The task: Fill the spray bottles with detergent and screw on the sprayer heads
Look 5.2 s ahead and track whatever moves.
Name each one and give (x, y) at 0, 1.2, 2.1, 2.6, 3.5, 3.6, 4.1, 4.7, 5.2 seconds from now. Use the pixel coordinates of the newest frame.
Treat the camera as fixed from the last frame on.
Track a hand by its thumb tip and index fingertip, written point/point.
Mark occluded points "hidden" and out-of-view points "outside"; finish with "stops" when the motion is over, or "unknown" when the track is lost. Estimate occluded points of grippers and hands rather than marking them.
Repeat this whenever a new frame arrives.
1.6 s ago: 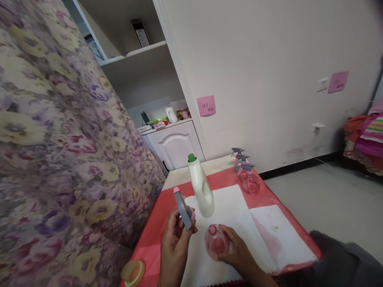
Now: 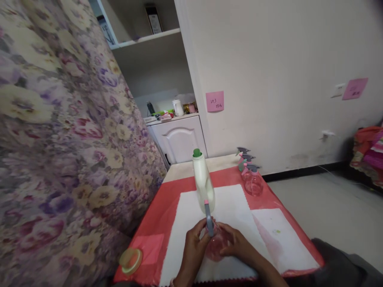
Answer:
gray and pink sprayer head: (209, 219) (212, 219) (210, 217) (208, 216) (206, 210) stops
left hand: (215, 230)/(215, 218) (213, 234)/(210, 220) (213, 236)/(210, 218) (210, 229)/(210, 219) (213, 226)/(210, 221) (212, 226)/(209, 219) (209, 213)/(211, 221) (210, 212)/(210, 220) (212, 212)/(208, 220)
right hand: (220, 256)/(214, 223) (211, 230)/(214, 228) (209, 231)/(212, 227) (210, 226)/(212, 226) (207, 219)/(208, 219) (207, 219)/(209, 218) (209, 221)/(209, 219) (214, 235)/(210, 217) (208, 224)/(213, 221)

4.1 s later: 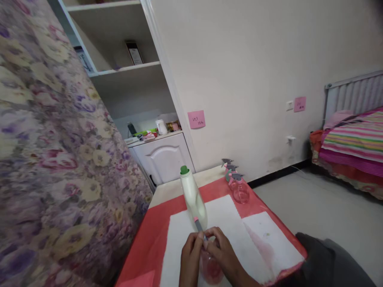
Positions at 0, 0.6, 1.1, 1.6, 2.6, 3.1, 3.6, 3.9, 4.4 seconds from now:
right hand: (204, 241)/(205, 240) (211, 256)/(205, 237) (204, 246)/(209, 241) (203, 248)/(208, 238) (203, 246)/(207, 243) (204, 244)/(208, 241) stops

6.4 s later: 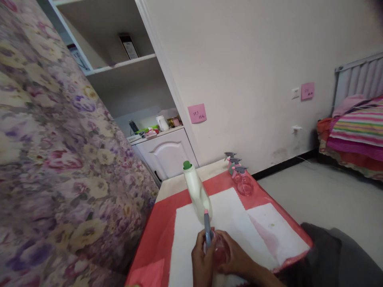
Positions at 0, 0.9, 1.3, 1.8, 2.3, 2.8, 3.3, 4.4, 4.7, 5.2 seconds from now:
left hand: (216, 236)/(214, 231) (217, 240)/(214, 230) (215, 241)/(215, 232) (215, 239)/(215, 230) (216, 238)/(215, 231) (217, 238)/(215, 229) (216, 240)/(216, 229) (212, 244)/(208, 231) (208, 244)/(206, 235) (205, 242)/(204, 233)
right hand: (218, 274)/(213, 233) (218, 277)/(213, 234) (219, 275)/(213, 235) (220, 276)/(213, 233) (221, 275)/(213, 232) (220, 276)/(213, 232) (219, 276)/(211, 234) (222, 275)/(217, 234) (224, 258)/(216, 234) (215, 265)/(211, 233)

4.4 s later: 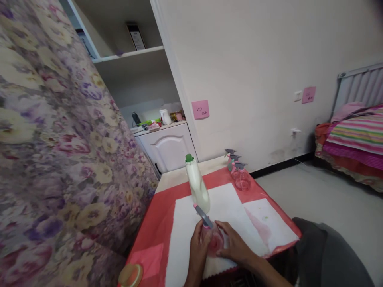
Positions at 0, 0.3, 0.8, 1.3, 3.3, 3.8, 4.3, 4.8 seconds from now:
gray and pink sprayer head: (204, 217) (202, 218) (203, 218) (200, 219) hidden (247, 175) (249, 178) (249, 178)
clear pink spray bottle: (214, 241) (211, 241) (212, 239) (211, 240) hidden (250, 192) stops
left hand: (211, 230)/(207, 220) (207, 230)/(205, 223) (204, 229)/(203, 222) (198, 234)/(200, 225) unknown
right hand: (218, 258)/(215, 223) (220, 244)/(214, 223) (213, 248)/(209, 222) (209, 255)/(212, 222) unknown

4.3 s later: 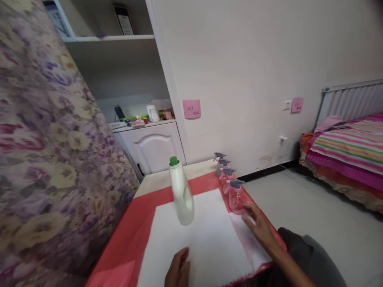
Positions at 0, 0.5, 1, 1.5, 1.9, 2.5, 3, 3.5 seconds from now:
right hand: (242, 217)/(241, 207) (211, 281)/(203, 264) (212, 285)/(205, 269) outside/(205, 271) (213, 283)/(203, 268) stops

